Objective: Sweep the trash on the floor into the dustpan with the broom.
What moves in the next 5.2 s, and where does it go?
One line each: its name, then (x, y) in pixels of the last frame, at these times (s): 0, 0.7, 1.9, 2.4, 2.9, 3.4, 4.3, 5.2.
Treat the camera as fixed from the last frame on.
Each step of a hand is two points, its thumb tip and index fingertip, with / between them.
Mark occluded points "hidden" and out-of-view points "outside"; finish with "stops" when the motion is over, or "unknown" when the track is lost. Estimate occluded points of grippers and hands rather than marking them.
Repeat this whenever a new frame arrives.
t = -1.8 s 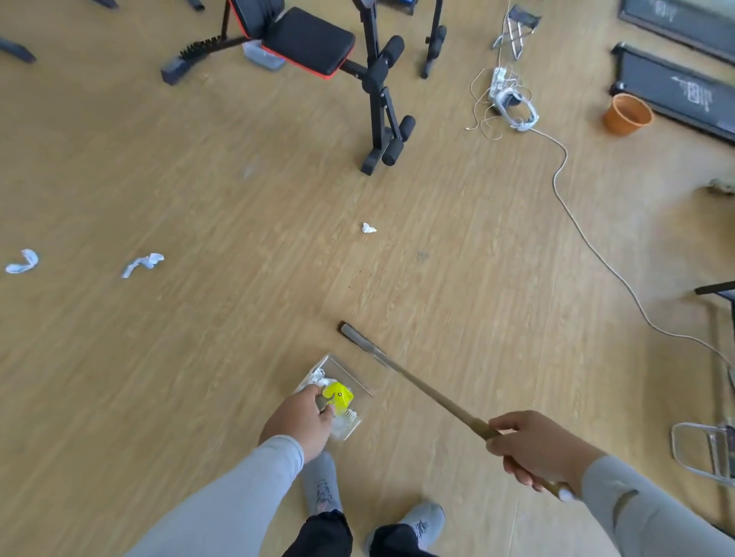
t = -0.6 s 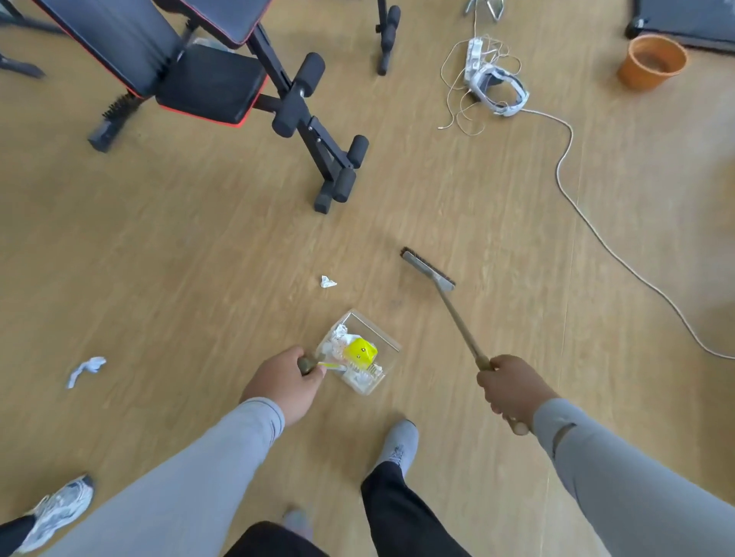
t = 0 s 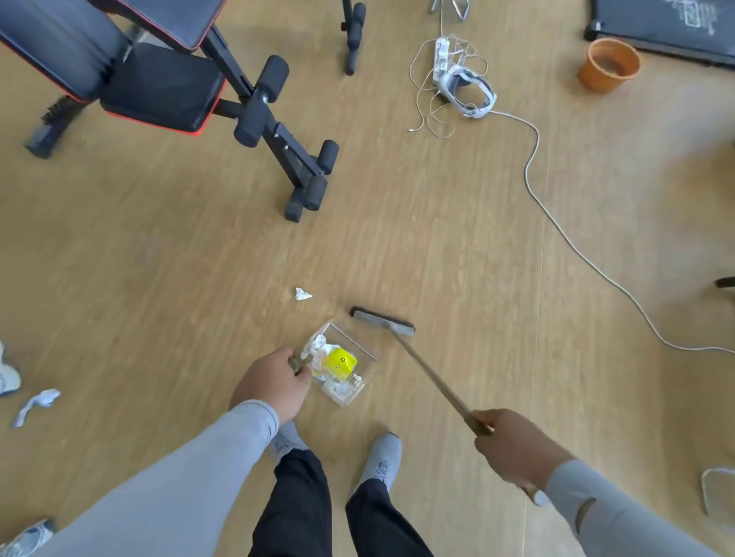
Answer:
long-handled broom: (434, 378) (411, 385) (407, 355) (375, 327) (309, 300) (336, 311) (301, 307) (53, 278)
clear long-handled dustpan: (339, 364) (325, 351) (326, 347) (296, 353) (230, 349) (235, 347) (197, 355) outside
small crumpled paper scrap: (302, 295) (302, 295) (302, 295) (302, 295) (302, 295) (258, 347) (224, 355) outside
yellow wrapper: (340, 363) (325, 351) (328, 347) (297, 352) (230, 347) (234, 345) (198, 352) outside
left hand: (306, 362)/(300, 363) (302, 342)/(296, 343) (306, 342)/(299, 332) (265, 355)/(258, 352) (204, 344)/(197, 350) (204, 337)/(196, 339) (171, 369)/(168, 377) outside
right hand: (485, 438)/(469, 423) (465, 447)/(449, 439) (436, 407)/(427, 391) (417, 374)/(412, 348) (345, 332)/(338, 327) (393, 328)/(377, 325) (350, 336)/(346, 336) (120, 281)/(134, 289)

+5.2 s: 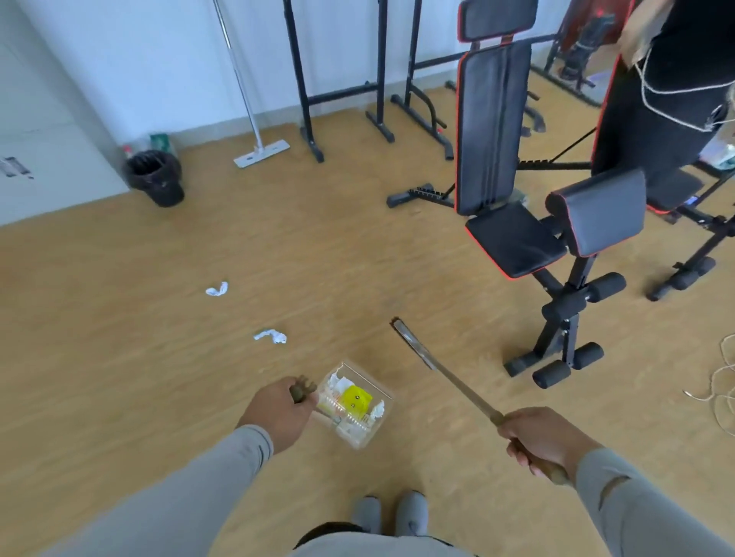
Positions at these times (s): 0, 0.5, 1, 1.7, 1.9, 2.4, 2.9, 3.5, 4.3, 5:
long-handled broom: (465, 389) (443, 319) (407, 265) (418, 234) (408, 248) (417, 230) (411, 235) (406, 242) (416, 236) (416, 248)
clear long-handled dustpan: (354, 403) (332, 319) (322, 259) (355, 239) stops
small crumpled paper scrap: (378, 410) (364, 354) (365, 330) (375, 319) (375, 320) (374, 319) hidden hidden hidden hidden
yellow wrapper: (356, 400) (335, 316) (322, 259) (355, 238) stops
left hand: (315, 393)/(309, 400) (293, 315)/(290, 317) (304, 256)/(301, 261) (344, 234)/(339, 238) stops
right hand: (510, 438)/(505, 442) (470, 347)/(469, 363) (426, 282)/(421, 293) (433, 248)/(429, 251) (423, 261)/(422, 269) (441, 241)/(433, 242) (441, 241)/(436, 241) (438, 251)/(433, 250) (447, 244)/(441, 243) (450, 260)/(444, 261)

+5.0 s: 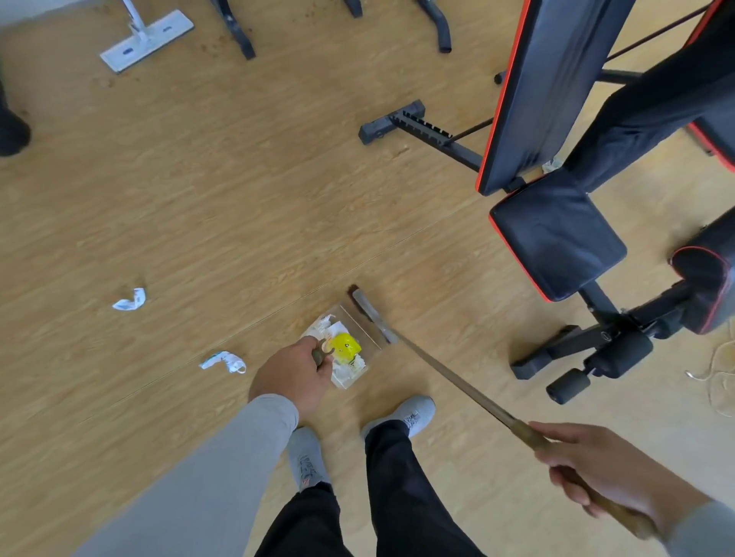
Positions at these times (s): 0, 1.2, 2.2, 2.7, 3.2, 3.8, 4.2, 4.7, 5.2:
long-handled broom: (462, 385) (265, 446) (146, 517) (138, 447) (132, 479) (101, 537) (120, 476) (62, 522) outside
clear long-handled dustpan: (345, 347) outside outside outside outside outside outside outside outside
long twisted paper scrap: (225, 359) (225, 359) (225, 359) (225, 359) outside outside (64, 555) outside outside
yellow wrapper: (346, 347) outside outside outside outside outside outside outside outside
left hand: (325, 353)/(318, 363) outside outside outside outside outside outside outside outside
right hand: (547, 463)/(525, 438) (342, 483)/(334, 459) (213, 534)/(195, 536) (193, 460)/(192, 459) (181, 473)/(179, 465) (160, 521)/(162, 517) (161, 479)/(174, 474) (119, 529)/(116, 520) (40, 471)/(45, 472)

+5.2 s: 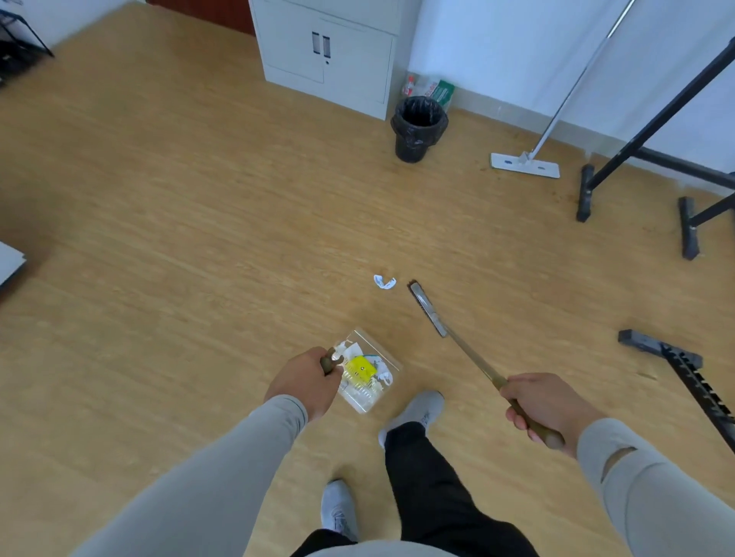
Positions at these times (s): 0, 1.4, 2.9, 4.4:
long-handled broom: (473, 356) (473, 216) (445, 233) (432, 220)
clear long-handled dustpan: (362, 371) (394, 236) (389, 234) (377, 227)
long twisted paper scrap: (380, 369) (391, 293) stops
curved paper scrap: (385, 283) (385, 283) hidden (369, 210)
yellow wrapper: (361, 370) (394, 235) (388, 232) (376, 227)
left hand: (337, 364)/(332, 369) (374, 224)/(371, 229) (374, 221)/(371, 228) (371, 220)/(365, 226)
right hand: (507, 395)/(502, 396) (499, 242)/(493, 240) (479, 240)/(468, 240) (462, 231)/(456, 230)

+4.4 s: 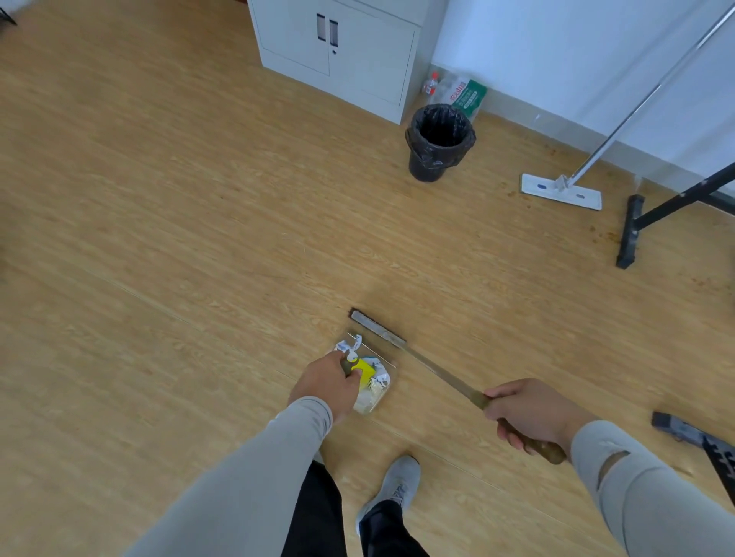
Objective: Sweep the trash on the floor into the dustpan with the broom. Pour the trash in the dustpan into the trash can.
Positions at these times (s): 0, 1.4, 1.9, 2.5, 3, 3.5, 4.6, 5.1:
long-handled broom: (446, 377) (514, 130) (566, 37) outside outside outside outside outside
clear long-handled dustpan: (365, 373) (420, 18) outside outside outside outside outside outside
long twisted paper scrap: (380, 374) (441, 33) outside hidden hidden hidden hidden hidden
curved paper scrap: (356, 343) outside outside hidden hidden hidden hidden hidden
yellow wrapper: (364, 372) (419, 38) outside outside outside outside outside hidden
left hand: (357, 365)/(349, 365) outside outside outside outside outside outside outside
right hand: (491, 417)/(481, 399) (523, 174)/(516, 177) (572, 76)/(561, 81) (524, 15)/(517, 15) outside/(518, 1) (525, 3)/(518, 2) (519, 13)/(514, 9) (515, 16)/(508, 17)

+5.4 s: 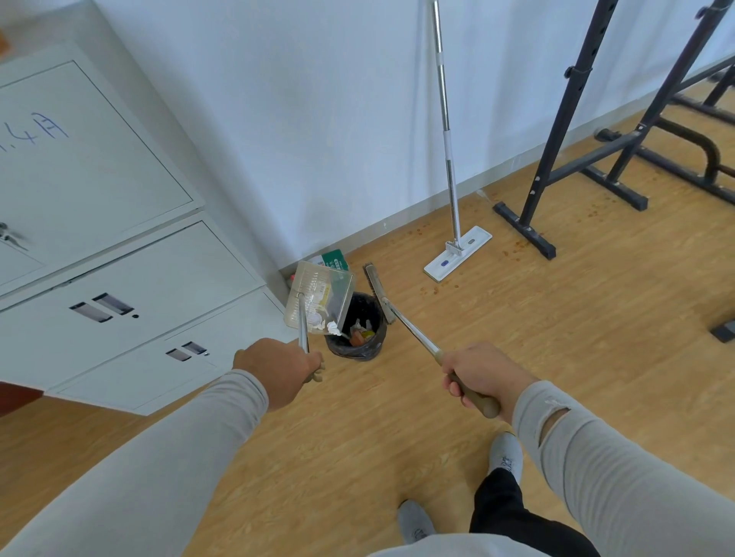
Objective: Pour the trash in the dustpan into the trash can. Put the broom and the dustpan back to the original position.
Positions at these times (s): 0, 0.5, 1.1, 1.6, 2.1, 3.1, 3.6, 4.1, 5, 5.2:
long-handled broom: (419, 336) (420, 335) (418, 337) (413, 334) (427, 291) (531, 182) (473, 166) (428, 160) (423, 152) (423, 149)
clear long-handled dustpan: (318, 299) (320, 293) (318, 293) (317, 291) (308, 307) (470, 281) (457, 238) (409, 230) (414, 219) (414, 220)
left hand: (302, 370)/(308, 364) (295, 370)/(306, 361) (294, 370)/(304, 362) (284, 375)/(300, 361) (251, 293)/(246, 292) (433, 254)/(432, 266) (432, 227)/(433, 229) (425, 218)/(424, 227) (449, 205)/(439, 216) (450, 208)/(427, 216)
right hand: (450, 371)/(442, 373) (450, 371)/(444, 373) (447, 371)/(440, 373) (442, 367)/(435, 370) (460, 288)/(443, 298) (531, 145)/(533, 161) (478, 139)/(487, 153) (439, 141)/(433, 143) stops

